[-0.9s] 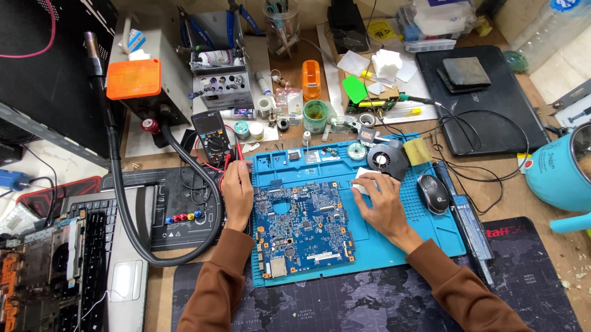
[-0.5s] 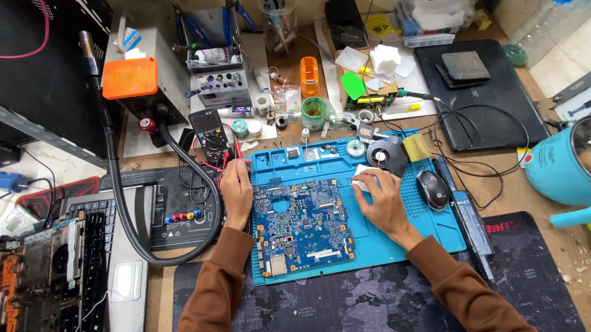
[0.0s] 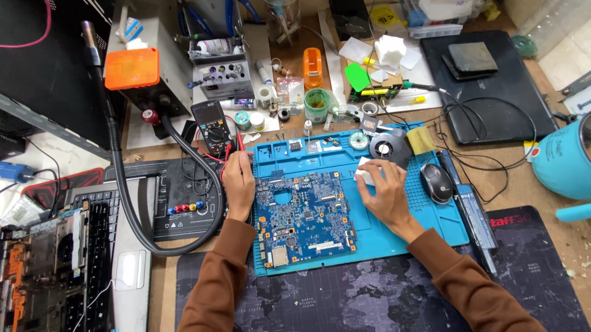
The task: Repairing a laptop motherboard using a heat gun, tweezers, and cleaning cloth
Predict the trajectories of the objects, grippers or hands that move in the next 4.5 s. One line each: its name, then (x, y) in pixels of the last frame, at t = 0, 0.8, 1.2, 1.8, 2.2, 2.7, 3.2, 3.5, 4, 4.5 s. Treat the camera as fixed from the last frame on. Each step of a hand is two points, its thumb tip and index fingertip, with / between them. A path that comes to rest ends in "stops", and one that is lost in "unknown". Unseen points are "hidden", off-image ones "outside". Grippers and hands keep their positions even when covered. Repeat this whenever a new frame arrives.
folded white cleaning cloth: (366, 171) (367, 172) (365, 174) (389, 158) (374, 171) (364, 176) (307, 180) (311, 187) (308, 180) (321, 163)
left hand: (241, 153)/(254, 156) (241, 153)/(254, 156) (282, 161)/(291, 162) (296, 165)/(304, 167) (280, 169)/(288, 173) (281, 170)/(288, 174) (287, 174)/(288, 176) (277, 178)/(279, 178) (272, 175)/(277, 176) (270, 179)/(276, 177)
right hand: (357, 175)/(359, 171) (370, 175)/(367, 158) (364, 174)/(363, 163) (402, 152)/(398, 150) (375, 170)/(372, 164) (361, 180)/(371, 166) (315, 183)/(307, 180) (324, 188)/(316, 190) (318, 182)/(309, 181) (327, 170)/(319, 159)

